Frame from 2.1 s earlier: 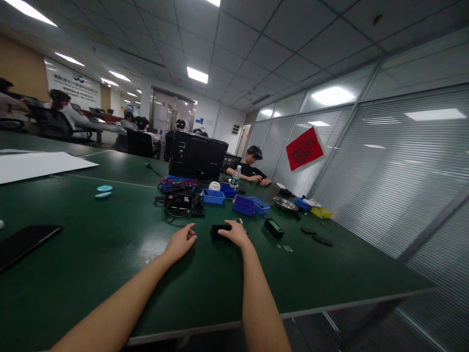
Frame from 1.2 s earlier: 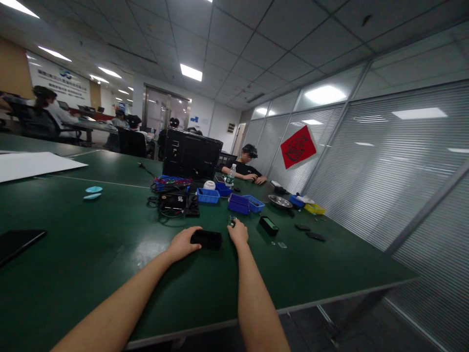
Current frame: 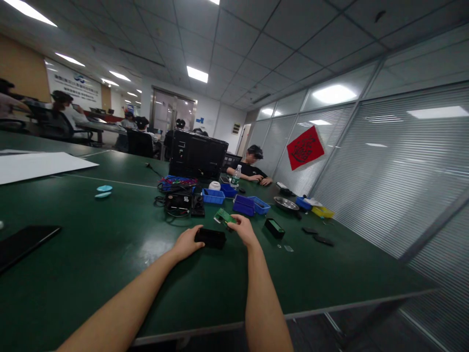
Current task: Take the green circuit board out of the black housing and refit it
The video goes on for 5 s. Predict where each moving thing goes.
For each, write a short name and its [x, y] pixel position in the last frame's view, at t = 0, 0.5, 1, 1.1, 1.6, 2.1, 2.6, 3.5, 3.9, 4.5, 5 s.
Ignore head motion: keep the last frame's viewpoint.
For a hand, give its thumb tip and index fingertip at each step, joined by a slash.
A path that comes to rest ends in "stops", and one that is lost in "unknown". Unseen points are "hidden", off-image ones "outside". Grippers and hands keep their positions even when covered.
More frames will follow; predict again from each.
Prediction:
black plastic housing: [210, 238] [210, 241] [210, 241] [210, 241] [210, 238] [212, 234] [221, 229] [217, 229] [221, 227] [215, 225] [214, 229]
green circuit board: [224, 218] [213, 229] [212, 230] [212, 230] [210, 234] [213, 230] [222, 224] [212, 227] hidden hidden hidden
right hand: [229, 225]/[230, 217] [220, 233]/[217, 224] [218, 235]/[215, 227] [218, 236]/[215, 227] [218, 233]/[217, 224] [213, 239]/[217, 232] [225, 225]/[228, 228] [217, 233]/[223, 226] [223, 234]/[226, 228] [218, 228]/[217, 220] [220, 222]/[221, 222]

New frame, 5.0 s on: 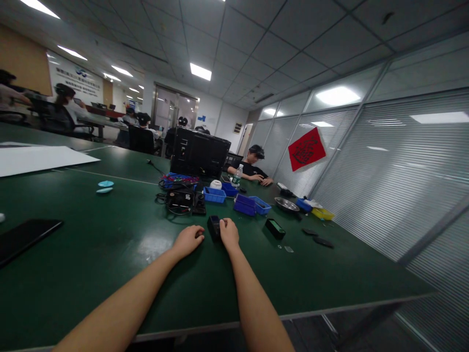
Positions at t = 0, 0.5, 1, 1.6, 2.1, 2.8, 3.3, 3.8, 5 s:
black plastic housing: [215, 228] [200, 225] [198, 225] [171, 224] [114, 213] [119, 213] [146, 218] [185, 224] [226, 224]
left hand: [202, 237]/[205, 232] [202, 234]/[194, 216] [196, 235]/[195, 223] [171, 233]/[166, 221] [119, 218]/[103, 210] [123, 213]/[110, 210] [148, 220]/[139, 215] [189, 231]/[181, 219] [189, 231]/[194, 226]
right hand: [221, 221]/[221, 221] [210, 225]/[208, 226] [222, 221]/[219, 222] [222, 223]/[220, 222] [223, 222]/[223, 222] [227, 221]/[227, 221] [226, 220]/[225, 221] [220, 221]/[220, 222] [224, 228]/[233, 222]

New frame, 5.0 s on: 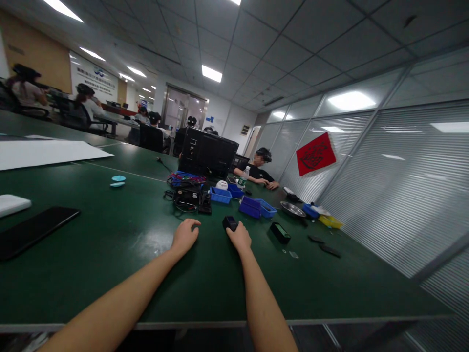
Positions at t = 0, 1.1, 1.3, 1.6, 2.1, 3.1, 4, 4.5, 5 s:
black plastic housing: [231, 225] [231, 218] [223, 226] [224, 227] [224, 227] [224, 229] [222, 237] stops
left hand: [196, 229]/[200, 225] [193, 225]/[195, 223] [193, 225]/[196, 224] [193, 225]/[196, 223] [193, 226]/[195, 224] [193, 226]/[196, 224] [203, 237]/[206, 219] stops
right hand: [229, 228]/[238, 223] [235, 216]/[232, 217] [229, 221]/[227, 222] [236, 220]/[235, 219] [246, 227]/[246, 224] [232, 224]/[230, 227] [245, 224]/[252, 221] [248, 224]/[250, 227] unknown

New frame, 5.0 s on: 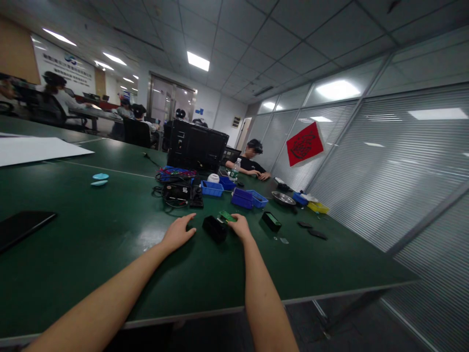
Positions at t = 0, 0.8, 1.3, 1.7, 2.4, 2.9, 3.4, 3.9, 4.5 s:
black plastic housing: [215, 230] [211, 237] [211, 238] [206, 231] [206, 230] [205, 228] [222, 220] [214, 220] [216, 220]
green circuit board: [228, 219] [213, 224] [220, 214] [212, 211] [206, 223] [204, 224] [223, 215] [213, 218] [210, 220]
left hand: [194, 229]/[195, 214] [201, 241]/[205, 220] [203, 244]/[207, 226] [198, 237]/[199, 219] [198, 236]/[198, 216] [194, 231]/[194, 214] stops

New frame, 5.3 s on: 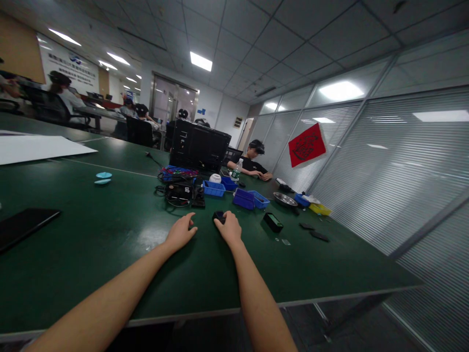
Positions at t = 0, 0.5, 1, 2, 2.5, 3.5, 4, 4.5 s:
black plastic housing: [220, 219] [206, 224] [200, 224] [161, 215] [110, 201] [111, 202] [116, 203] [134, 208]
left hand: [195, 228]/[195, 214] [198, 222]/[193, 211] [200, 234]/[204, 218] [155, 223]/[160, 208] [114, 207]/[94, 197] [119, 204]/[98, 206] [124, 206]/[104, 207] [140, 212]/[124, 211]
right hand: [217, 220]/[224, 217] [216, 221]/[214, 221] [211, 225]/[210, 224] stops

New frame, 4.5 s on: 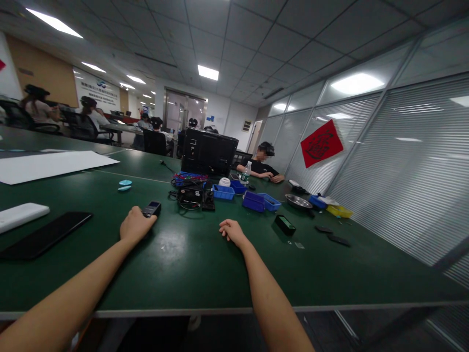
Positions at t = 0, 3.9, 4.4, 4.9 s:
black plastic housing: [151, 211] [243, 221] stops
right hand: [225, 230]/[221, 226] [240, 229]/[238, 228] [241, 228]/[248, 218] [240, 229]/[246, 218]

